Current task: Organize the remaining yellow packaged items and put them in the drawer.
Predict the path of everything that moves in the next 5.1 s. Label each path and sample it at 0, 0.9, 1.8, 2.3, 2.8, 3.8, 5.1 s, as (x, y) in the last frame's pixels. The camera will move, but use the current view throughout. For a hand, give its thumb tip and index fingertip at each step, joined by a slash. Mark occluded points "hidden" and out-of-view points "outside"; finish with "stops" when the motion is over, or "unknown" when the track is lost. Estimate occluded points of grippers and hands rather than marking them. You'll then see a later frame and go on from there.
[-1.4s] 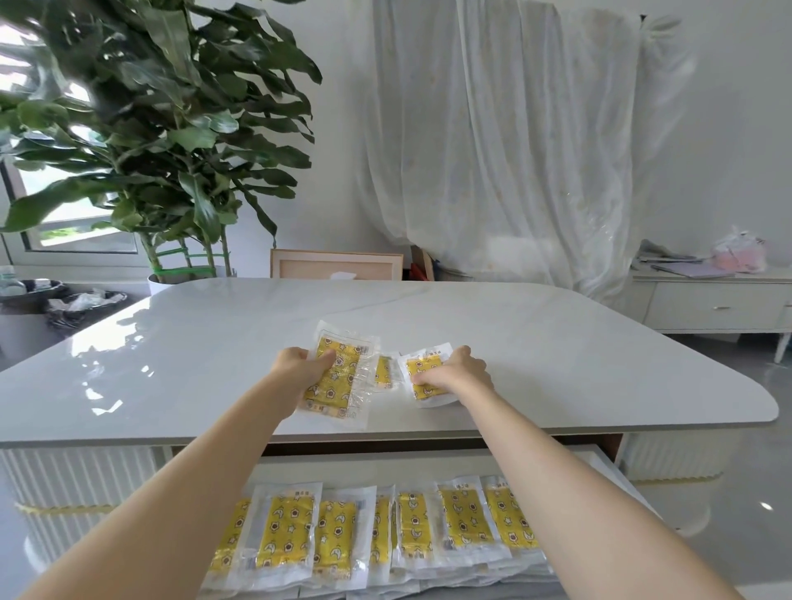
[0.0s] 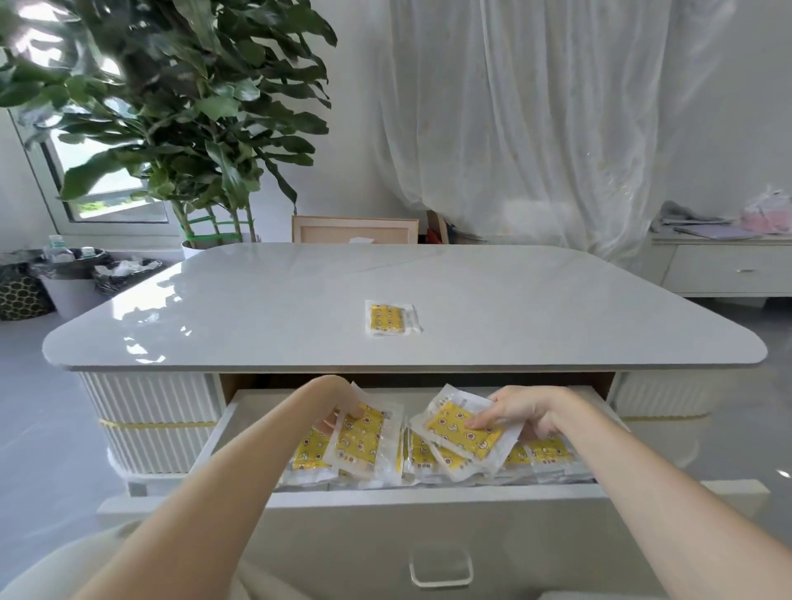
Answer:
yellow packet in clear wrapper: (361, 435) (373, 450) (439, 448) (438, 449) (423, 443) stops
yellow packet in clear wrapper: (464, 429) (438, 429) (513, 437) stops
yellow packet in clear wrapper: (389, 318) (389, 318) (389, 318) (389, 318) (389, 318) (377, 328) (360, 394)
left hand: (359, 414)/(348, 412) (362, 433)/(365, 416) (455, 486)/(463, 425) (456, 486)/(460, 423) (434, 391)/(434, 379) (365, 349)/(370, 336) (344, 409)/(327, 398)
right hand: (464, 433)/(463, 433) (442, 428)/(459, 417) (543, 430)/(543, 398) (515, 466)/(498, 421) (467, 370)/(456, 360) (393, 348)/(386, 335) (392, 382)/(397, 397)

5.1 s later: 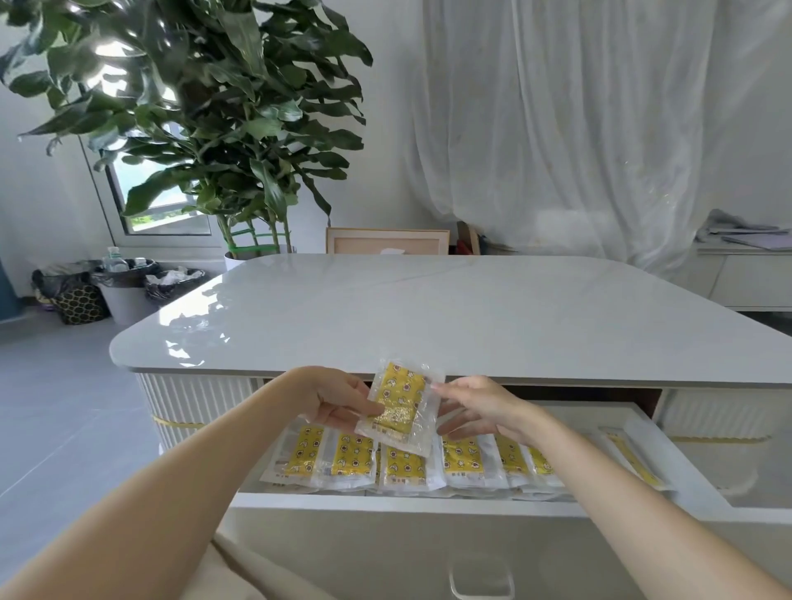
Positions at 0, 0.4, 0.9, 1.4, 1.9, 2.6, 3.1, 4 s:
yellow packet in clear wrapper: (400, 401) (405, 449) (382, 447) (384, 451) (378, 451) (364, 454) (364, 454) hidden
white drawer with handle: (476, 507) (476, 507) (476, 507) (476, 507) (476, 507) (470, 513) (468, 501) (450, 428)
left hand: (382, 415)/(365, 403) (388, 452)/(378, 455) (358, 455)/(358, 431) (380, 479)/(386, 432) (367, 488)/(375, 433) (413, 443)/(421, 443) (436, 415)/(436, 418) (417, 409)/(416, 368)
right hand: (429, 390)/(433, 406) (434, 444)/(434, 443) (409, 441)/(408, 435) (429, 457)/(394, 439) (426, 460)/(386, 442) (496, 441)/(481, 433) (470, 445)/(480, 429) (461, 410)/(474, 369)

